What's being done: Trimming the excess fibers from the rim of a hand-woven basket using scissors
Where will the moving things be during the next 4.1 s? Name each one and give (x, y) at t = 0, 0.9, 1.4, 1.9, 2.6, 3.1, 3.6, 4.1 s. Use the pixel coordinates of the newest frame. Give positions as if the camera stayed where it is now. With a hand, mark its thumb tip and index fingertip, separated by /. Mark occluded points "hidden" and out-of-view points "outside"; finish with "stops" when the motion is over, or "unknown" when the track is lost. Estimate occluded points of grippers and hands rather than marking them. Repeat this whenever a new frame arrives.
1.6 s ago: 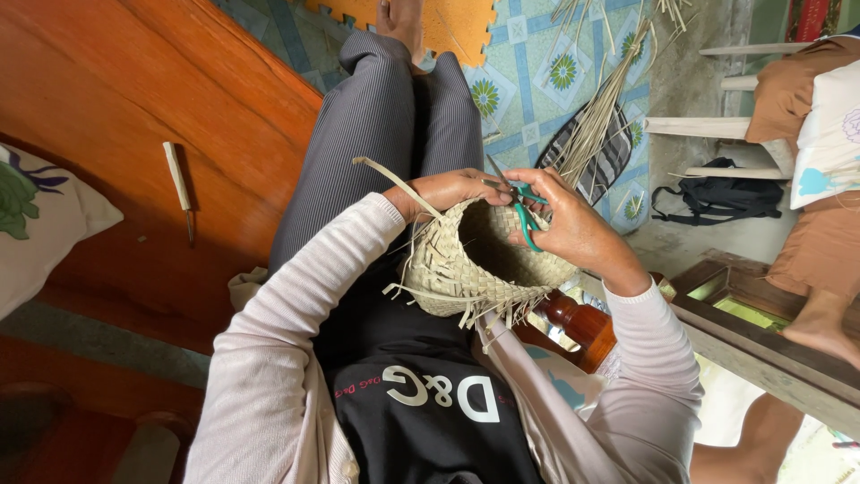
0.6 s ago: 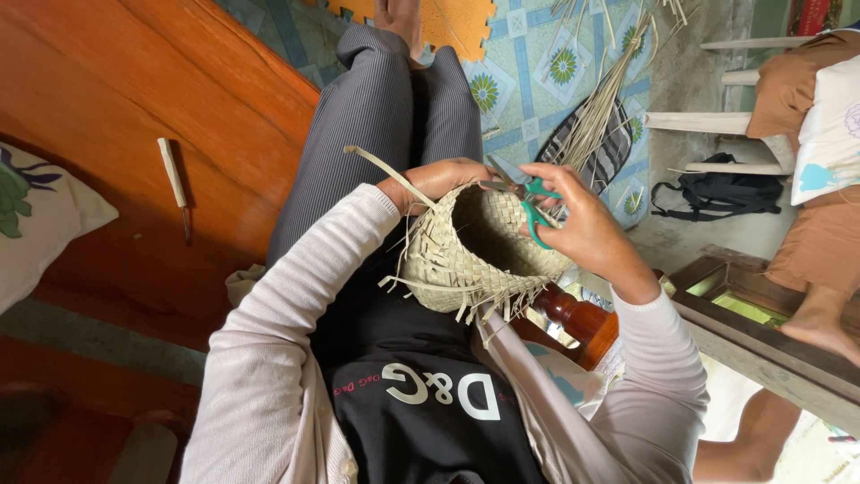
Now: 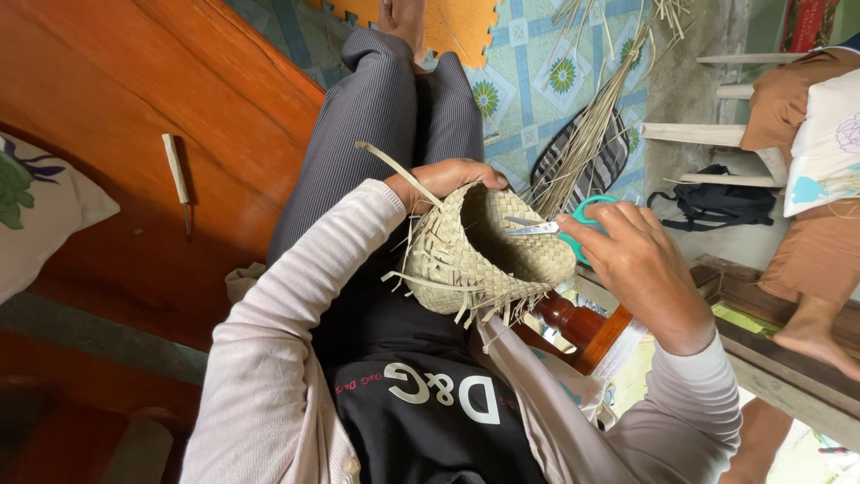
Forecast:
green-handled scissors: (560, 227) (549, 229) (550, 229) (553, 221) (513, 191) stops
left hand: (502, 182)/(513, 190) (502, 183)/(511, 189) (504, 187)/(513, 191) (505, 185)/(516, 190) (492, 194)/(532, 170) (498, 202)/(529, 172) (504, 205)/(537, 174) (506, 201)/(538, 169)
right hand: (576, 242)/(565, 223) (574, 239)/(550, 230) (577, 232)/(554, 232) (572, 230)/(548, 220) (528, 202)/(531, 194) (503, 220)/(516, 159) (521, 242)/(527, 164) (519, 233)/(527, 160)

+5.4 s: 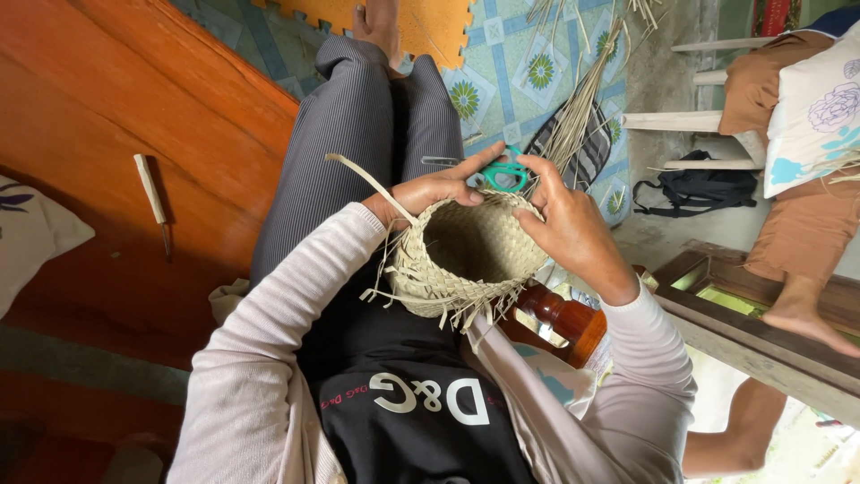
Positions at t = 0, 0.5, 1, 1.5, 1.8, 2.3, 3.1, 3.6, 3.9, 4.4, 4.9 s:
woven straw basket: (465, 261) (466, 257) (464, 256) (463, 255) (465, 254) (460, 249) (477, 240) (462, 220) (448, 234) (455, 251) (459, 238)
green-handled scissors: (484, 173) (484, 172) (482, 171) (484, 173) (483, 170) (479, 175) (551, 161) (561, 165) (540, 181) (551, 196) (555, 177)
left hand: (478, 202)/(504, 145) (470, 185)/(495, 146) (472, 187)/(496, 147) (481, 198)/(507, 149) (479, 195)/(506, 147) (457, 174)/(487, 154) (465, 146)/(498, 147) (412, 103)/(451, 112) (420, 118)/(455, 86) (453, 154)/(491, 150) (462, 132)/(485, 121)
right hand: (520, 220)/(521, 159) (536, 184)/(526, 163) (510, 213)/(509, 190) (520, 208)/(519, 197) (535, 187)/(521, 182) (511, 185)/(502, 153) (527, 189)/(533, 154) (536, 197)/(541, 166) (520, 213)/(524, 184) (535, 215)/(531, 183) (534, 201)/(538, 166)

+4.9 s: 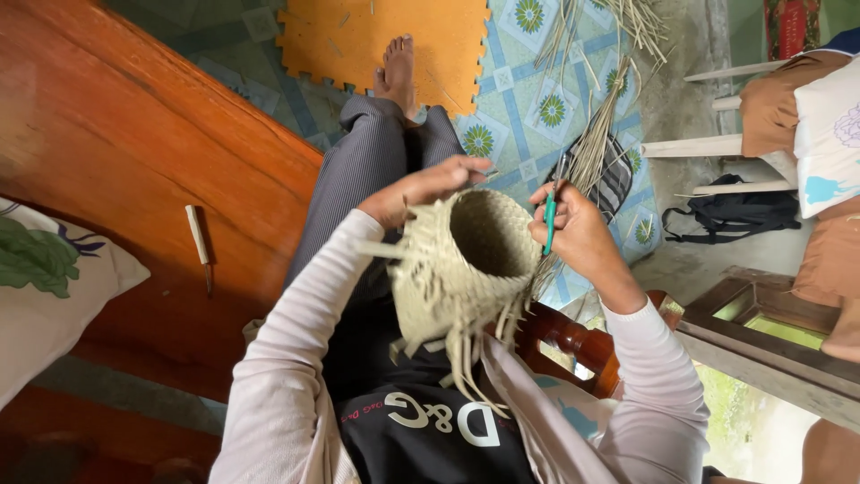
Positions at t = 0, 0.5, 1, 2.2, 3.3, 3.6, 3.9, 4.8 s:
woven straw basket: (464, 268) (453, 255) (440, 252) (463, 265) (452, 287) stops
green-handled scissors: (551, 206) (554, 219) (541, 225) (527, 206) (548, 239) stops
left hand: (459, 170)/(483, 160) (340, 132)/(382, 102) (421, 193)/(451, 172) (489, 175)/(502, 190) (487, 218)/(502, 226) (490, 218)/(502, 229) (491, 212)/(514, 210) (489, 208)/(500, 211)
right hand: (533, 230)/(535, 197) (534, 240)/(536, 213) (510, 250)/(511, 228) (506, 226)/(512, 195) (560, 249)/(540, 220) (574, 244)/(549, 224) (572, 241)/(547, 222) (575, 244)/(549, 230)

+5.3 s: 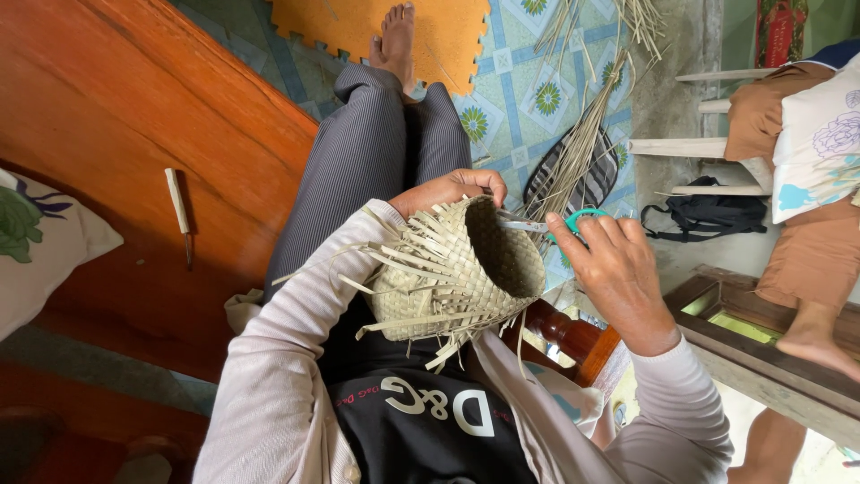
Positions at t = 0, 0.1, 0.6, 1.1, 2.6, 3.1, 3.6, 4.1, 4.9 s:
woven straw basket: (453, 270) (453, 270) (453, 270) (452, 270) (463, 232) (469, 238) (491, 245) (494, 252) (472, 274)
green-handled scissors: (552, 227) (552, 227) (549, 227) (550, 226) (543, 207) (545, 182) (563, 203) (555, 201) (542, 209)
left hand: (491, 192)/(504, 194) (490, 190)/(502, 192) (492, 188)/(499, 190) (491, 189)/(498, 191) (474, 261)/(480, 170) (474, 270)/(474, 185) (496, 292)/(499, 222) (498, 304)/(512, 243) (519, 194)/(528, 158)
right hand: (576, 237)/(553, 220) (576, 236)/(553, 220) (574, 234)/(548, 218) (581, 238)/(550, 220) (523, 229)/(527, 207) (524, 201)/(532, 171) (542, 233)/(539, 189) (538, 222)/(540, 183) (522, 226)/(530, 190)

